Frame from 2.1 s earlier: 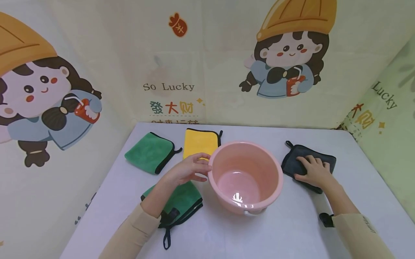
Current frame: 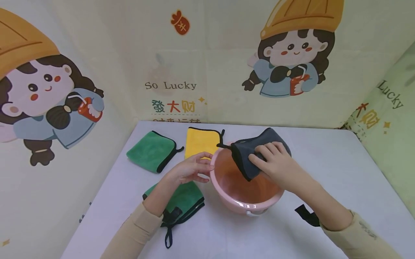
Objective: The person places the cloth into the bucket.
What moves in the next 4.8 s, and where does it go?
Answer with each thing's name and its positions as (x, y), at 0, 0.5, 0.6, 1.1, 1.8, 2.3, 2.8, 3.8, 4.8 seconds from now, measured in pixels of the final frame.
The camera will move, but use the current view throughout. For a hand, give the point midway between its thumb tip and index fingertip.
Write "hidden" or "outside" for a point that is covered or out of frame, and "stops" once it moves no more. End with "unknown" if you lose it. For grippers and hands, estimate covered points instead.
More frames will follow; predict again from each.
dark gray cloth: (258, 152) (246, 158) (246, 158) (243, 162) (241, 168) (238, 172) (238, 174) (245, 179) (245, 179)
left hand: (215, 164) (215, 162) (215, 163) (215, 163) (216, 162) (215, 162) (215, 162) (216, 164) (202, 163)
right hand: (256, 166) (243, 178) (242, 180) (236, 182) (233, 189) (234, 193) (235, 191) (287, 155) (284, 168)

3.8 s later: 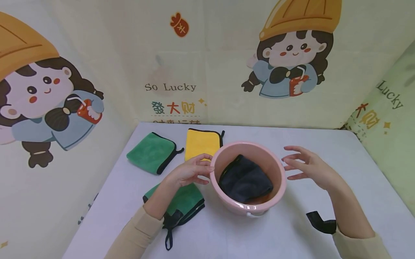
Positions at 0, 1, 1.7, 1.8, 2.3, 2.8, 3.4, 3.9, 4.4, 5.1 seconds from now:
green cloth: (178, 201) (178, 201) (175, 199) (175, 199) (175, 198) (175, 197) (173, 192) (172, 191) (171, 179) (189, 152)
left hand: (215, 165) (201, 163) (186, 193) (186, 195) (185, 204) (186, 204) (185, 197) (184, 197) (179, 182) (199, 156)
right hand: (286, 155) (283, 168) stops

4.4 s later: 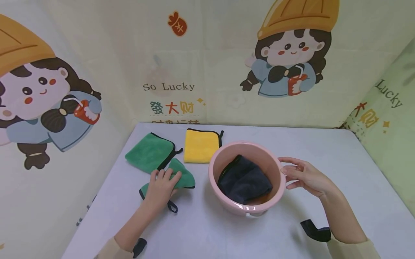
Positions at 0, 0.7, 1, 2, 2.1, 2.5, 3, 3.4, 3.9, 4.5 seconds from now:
green cloth: (169, 179) (186, 152) (200, 150) (239, 167) (241, 168) (244, 168) (245, 170) (245, 173) (244, 175) (243, 176)
left hand: (177, 183) (197, 157) (211, 155) (255, 177) (255, 178) (260, 182) (260, 186) (261, 187) (257, 190) (257, 191)

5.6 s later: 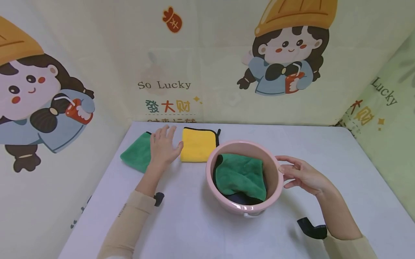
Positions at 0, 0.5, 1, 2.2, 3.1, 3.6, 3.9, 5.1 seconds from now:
green cloth: (143, 153) (146, 151) (146, 151) (146, 149) (151, 145) (163, 134) (174, 131) (234, 153)
left hand: (177, 135) (155, 147) (154, 154) (154, 153) (157, 144) (167, 133) (180, 132) (236, 158)

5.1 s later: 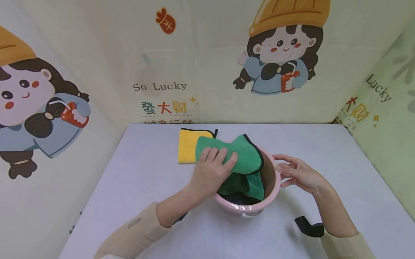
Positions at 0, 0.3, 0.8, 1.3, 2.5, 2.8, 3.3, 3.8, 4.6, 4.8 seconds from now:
green cloth: (230, 154) (235, 162) (238, 165) (238, 168) (236, 173) stops
left hand: (232, 159) (241, 167) (247, 176) (249, 184) (249, 190) (250, 174) (206, 130) (203, 145) stops

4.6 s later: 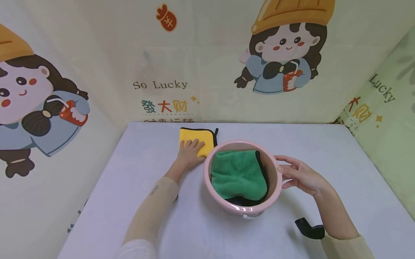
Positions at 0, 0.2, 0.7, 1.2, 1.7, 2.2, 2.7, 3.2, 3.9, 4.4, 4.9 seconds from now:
yellow cloth: (196, 144) (196, 143) (196, 142) (195, 140) (194, 131) (201, 129) (210, 141) (226, 157) (238, 170) (240, 170) (241, 171)
left hand: (205, 149) (203, 148) (203, 145) (201, 140) (201, 129) (209, 129) (216, 143) (230, 162) (245, 176) (249, 184) (252, 188)

